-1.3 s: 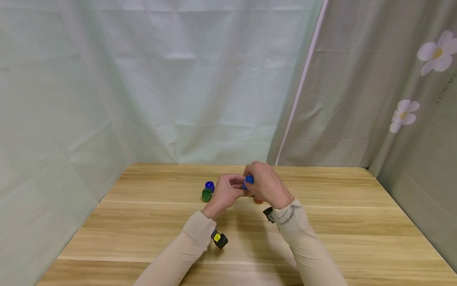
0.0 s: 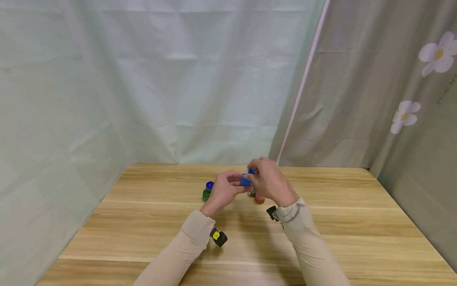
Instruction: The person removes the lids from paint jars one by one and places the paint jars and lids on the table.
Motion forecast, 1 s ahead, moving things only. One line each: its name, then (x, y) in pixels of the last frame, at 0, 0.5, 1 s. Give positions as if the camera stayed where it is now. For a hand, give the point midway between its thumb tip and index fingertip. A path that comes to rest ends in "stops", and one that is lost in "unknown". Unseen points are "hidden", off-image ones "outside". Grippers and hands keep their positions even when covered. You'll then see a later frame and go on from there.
light blue paint jar: (246, 180) (244, 177) (234, 177)
left hand: (242, 183) (239, 180) (229, 179)

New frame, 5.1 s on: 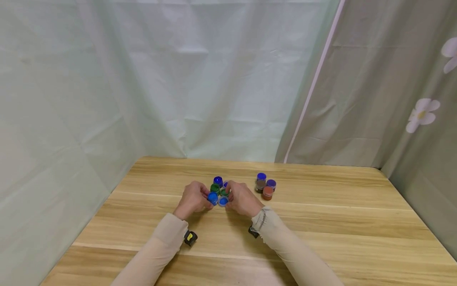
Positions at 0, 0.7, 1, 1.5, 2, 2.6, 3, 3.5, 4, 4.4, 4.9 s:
dark brown paint jar: (260, 188) (260, 188) (260, 188) (260, 188) (260, 188) (260, 188) (259, 188) (259, 188) (260, 182) (262, 178) (262, 177)
dark brown paint jar lid: (261, 183) (261, 183) (261, 183) (261, 183) (261, 183) (261, 183) (259, 182) (259, 183) (261, 177) (263, 172) (265, 171)
left hand: (203, 202) (203, 202) (201, 200) (197, 185) (226, 172) (245, 169) (247, 180) (247, 185) (252, 182) (255, 177) (257, 177)
right hand: (218, 201) (217, 201) (217, 201) (220, 197) (226, 190) (243, 180) (252, 185) (253, 186) (252, 181) (252, 174) (251, 174)

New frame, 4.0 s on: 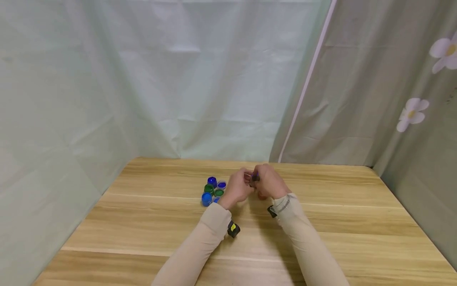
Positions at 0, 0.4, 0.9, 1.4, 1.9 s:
dark brown paint jar lid: (256, 177) (257, 171) (259, 170) stops

